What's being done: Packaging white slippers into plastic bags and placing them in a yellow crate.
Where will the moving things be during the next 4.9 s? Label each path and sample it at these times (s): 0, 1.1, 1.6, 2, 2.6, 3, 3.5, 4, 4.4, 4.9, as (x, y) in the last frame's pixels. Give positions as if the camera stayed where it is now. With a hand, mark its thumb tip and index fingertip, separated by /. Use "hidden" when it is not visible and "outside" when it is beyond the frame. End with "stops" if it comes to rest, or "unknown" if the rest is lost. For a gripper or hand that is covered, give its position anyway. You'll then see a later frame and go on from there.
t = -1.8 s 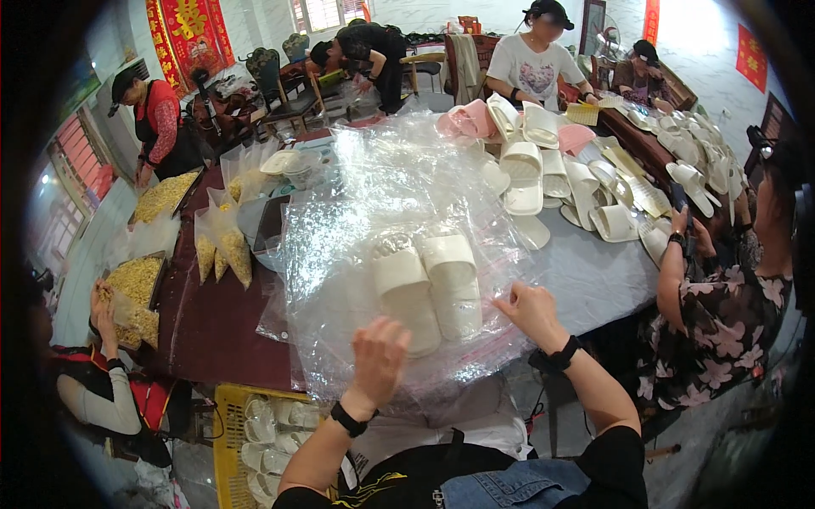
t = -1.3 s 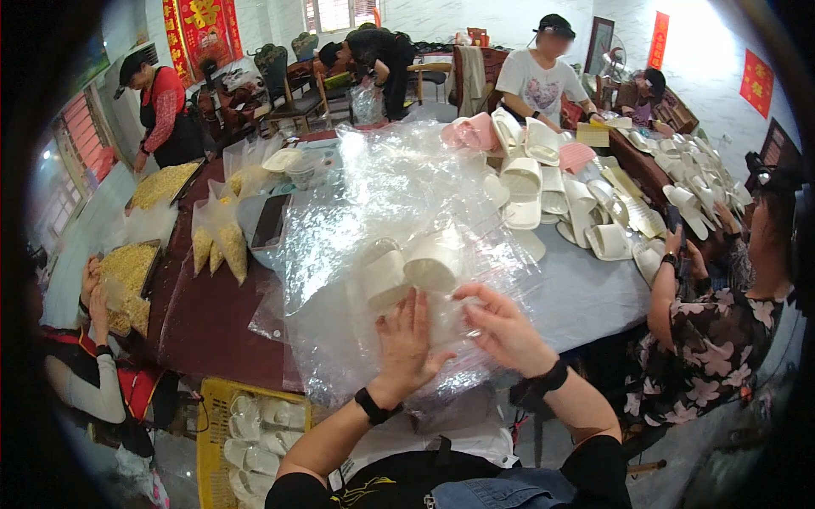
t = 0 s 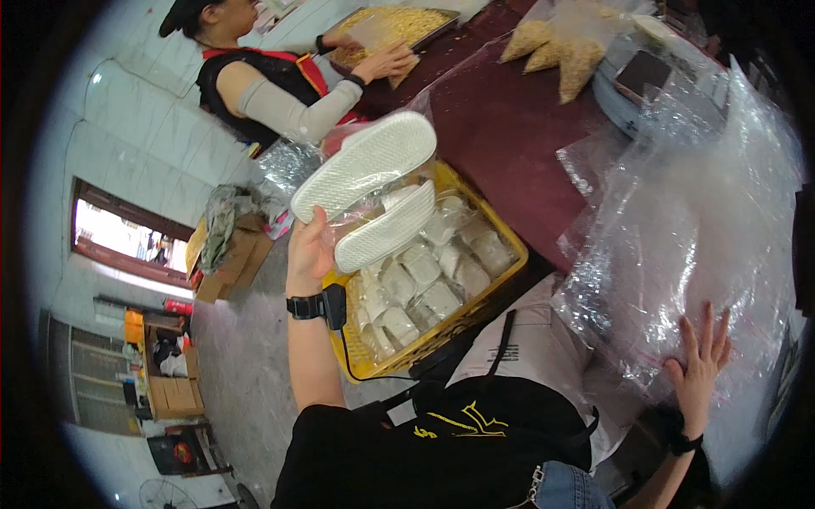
bagged pair of white slippers: (369, 191) (385, 292) (399, 278) (407, 310) stops
left hand: (316, 205)/(335, 186) (384, 314)/(374, 297) (387, 301)/(382, 294) (464, 243)/(472, 235) (640, 292)/(669, 263) (637, 286)/(669, 260) (635, 278)/(664, 257) (646, 297)/(667, 262) (642, 288)/(669, 258) (636, 329)/(673, 278)
right hand: (665, 359)/(689, 319) (686, 371)/(705, 336) (664, 369)/(688, 332) (671, 354)/(685, 309) unknown

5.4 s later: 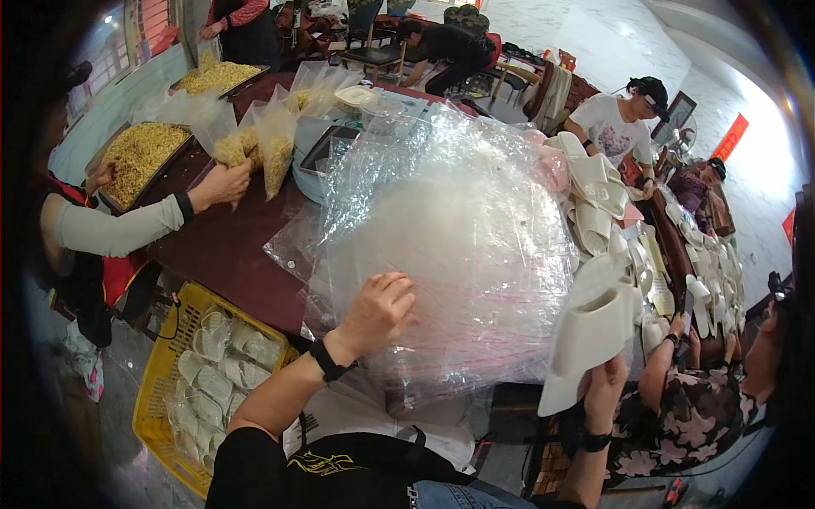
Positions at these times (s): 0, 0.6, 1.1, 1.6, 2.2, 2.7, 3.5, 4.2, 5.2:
white slipper: (616, 305) (570, 314) (577, 329) (572, 342) (503, 337) (492, 313) (475, 282) (503, 245) (531, 305)
white slipper: (583, 333) (525, 369) (552, 378) (564, 385) (476, 397) (461, 376) (403, 296) (383, 183) (519, 306)
clear plastic bag: (439, 267) (440, 266) (446, 270) (443, 266) (425, 250) (401, 233) (377, 232) (393, 239) (442, 258)
left hand: (412, 323)/(415, 294) (387, 301)/(388, 295) (408, 306)/(408, 301) (383, 263)/(389, 249) (427, 294)/(427, 294) (410, 320)/(408, 318) (430, 341)/(424, 339) (404, 303)/(428, 284) (441, 297)/(458, 269)
right hand: (592, 357)/(593, 345) (549, 369)/(548, 355) (553, 380)/(555, 366) (550, 390)/(553, 375) (486, 386)/(477, 379) (476, 364)/(474, 359) (453, 325)/(450, 319) (469, 289)/(472, 276) (488, 341)/(495, 316)

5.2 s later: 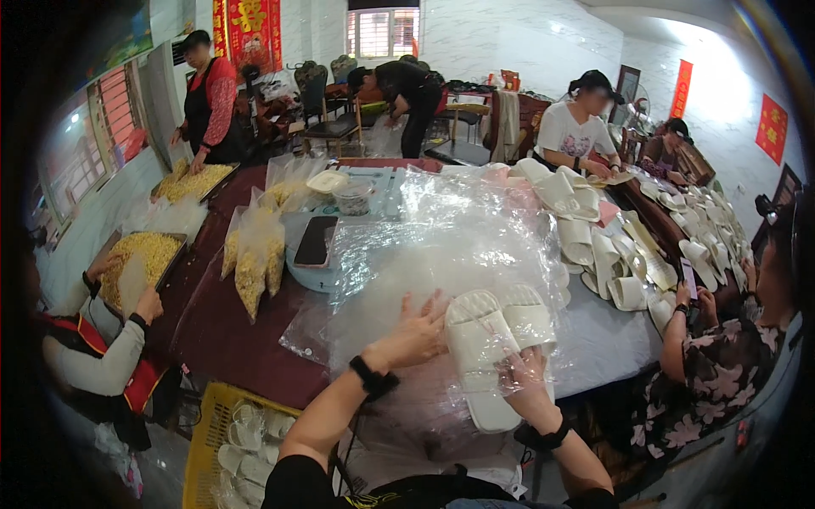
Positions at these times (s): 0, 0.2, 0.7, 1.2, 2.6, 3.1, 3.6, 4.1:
white slipper: (530, 331) (530, 333) (527, 316) (474, 304) (464, 275) (463, 275) (465, 294) (460, 298)
white slipper: (484, 354) (483, 355) (484, 326) (433, 332) (415, 289) (413, 293) (413, 301) (409, 300)
left hand: (448, 348)/(456, 318) (409, 357)/(407, 318) (438, 396)/(459, 378) (444, 404)/(461, 365) (429, 387)/(427, 350) (436, 390)/(442, 360) (424, 379)/(421, 373) (399, 379)/(381, 328)
right hand: (501, 374)/(500, 350) (496, 370)/(498, 345) (500, 343)/(500, 334) (461, 346)/(457, 334) (433, 308)/(445, 285) (438, 312)/(430, 290) (535, 383)/(531, 370) (493, 347)/(499, 324)

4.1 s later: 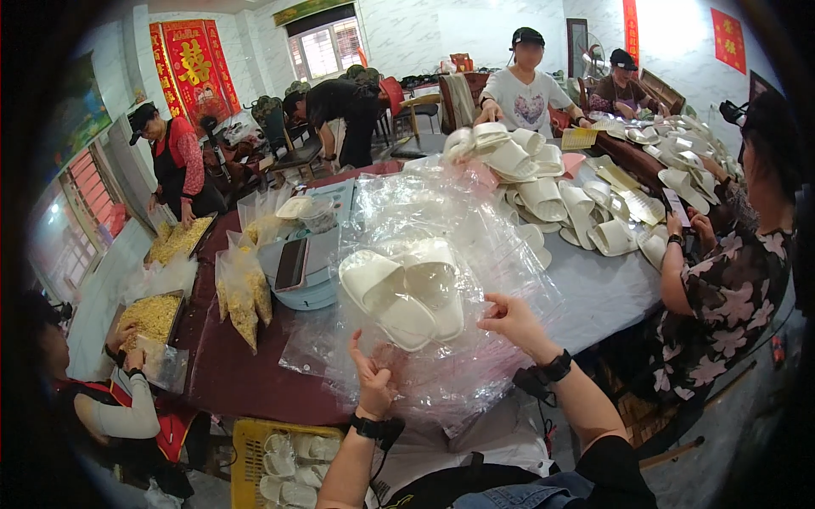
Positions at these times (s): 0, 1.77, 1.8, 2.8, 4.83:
white slipper: (433, 282) (419, 299) (422, 299) (388, 301) outside
white slipper: (385, 296) (377, 323) (379, 323) (337, 328) outside
clear plastic bag: (414, 305) (398, 320) (398, 321) (358, 329) outside
left hand: (395, 374)/(366, 329) (383, 367)/(391, 366) (383, 366)/(390, 362) (359, 379)/(353, 361) outside
right hand: (478, 323)/(481, 299) (471, 333)/(461, 331) (472, 330)/(462, 327) (455, 374)/(461, 317) (469, 356)/(467, 307)

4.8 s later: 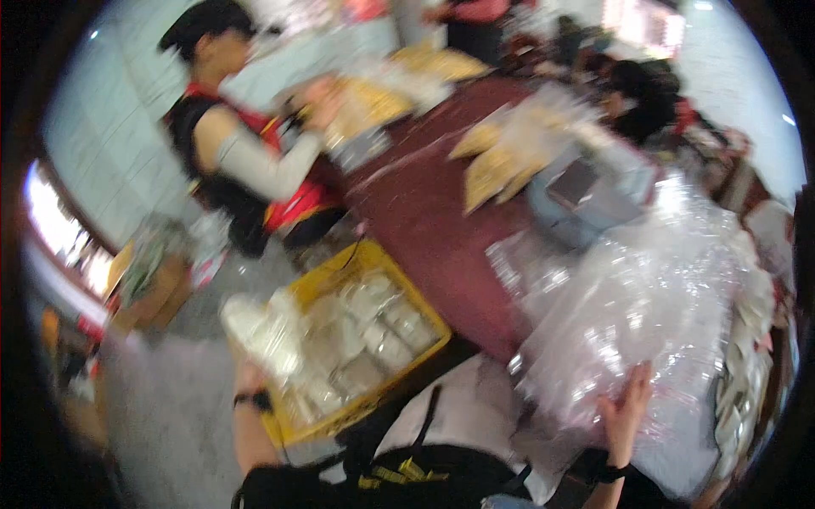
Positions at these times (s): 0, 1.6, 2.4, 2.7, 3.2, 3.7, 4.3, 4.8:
white slipper: (283, 331) (291, 344) (287, 363) (285, 376) (285, 376) (285, 376) (285, 376) (287, 359)
white slipper: (251, 331) (260, 357) (265, 379) (269, 393) (269, 393) (269, 393) (269, 393) (263, 365)
clear plastic bag: (265, 335) (276, 352) (277, 373) (279, 386) (279, 386) (279, 386) (279, 386) (277, 363)
left hand: (265, 352)/(262, 334) (322, 328)/(320, 326) (469, 299)/(509, 248) (275, 331)/(290, 301) (244, 161)/outside (717, 207)/(700, 119) (253, 308)/(257, 280) (291, 382)/(288, 345)
right hand: (596, 396)/(636, 361) (592, 402)/(633, 373) (601, 391)/(636, 359) (595, 388)/(630, 357) (572, 391)/(608, 362) (572, 388)/(608, 357) (590, 393)/(620, 360) (615, 399)/(640, 367)

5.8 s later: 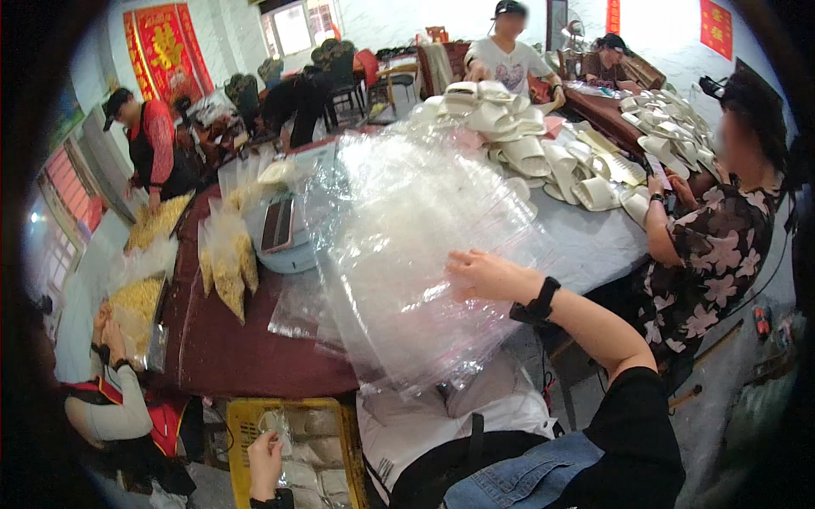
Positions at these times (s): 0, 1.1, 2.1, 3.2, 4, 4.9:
white slipper: (513, 197) (495, 199) (521, 212) stops
white slipper: (595, 193) (595, 193) (595, 194) (575, 235) stops
white slipper: (562, 172) (562, 172) (562, 172) (562, 172) (575, 180) (560, 197)
left hand: (282, 448)/(276, 436) (403, 352)/(398, 318) unknown
right hand: (463, 298)/(454, 272) (499, 207)/(500, 199) (581, 198)/(600, 186) (593, 214)/(597, 212) (576, 199)/(580, 195) (567, 208)/(570, 204)

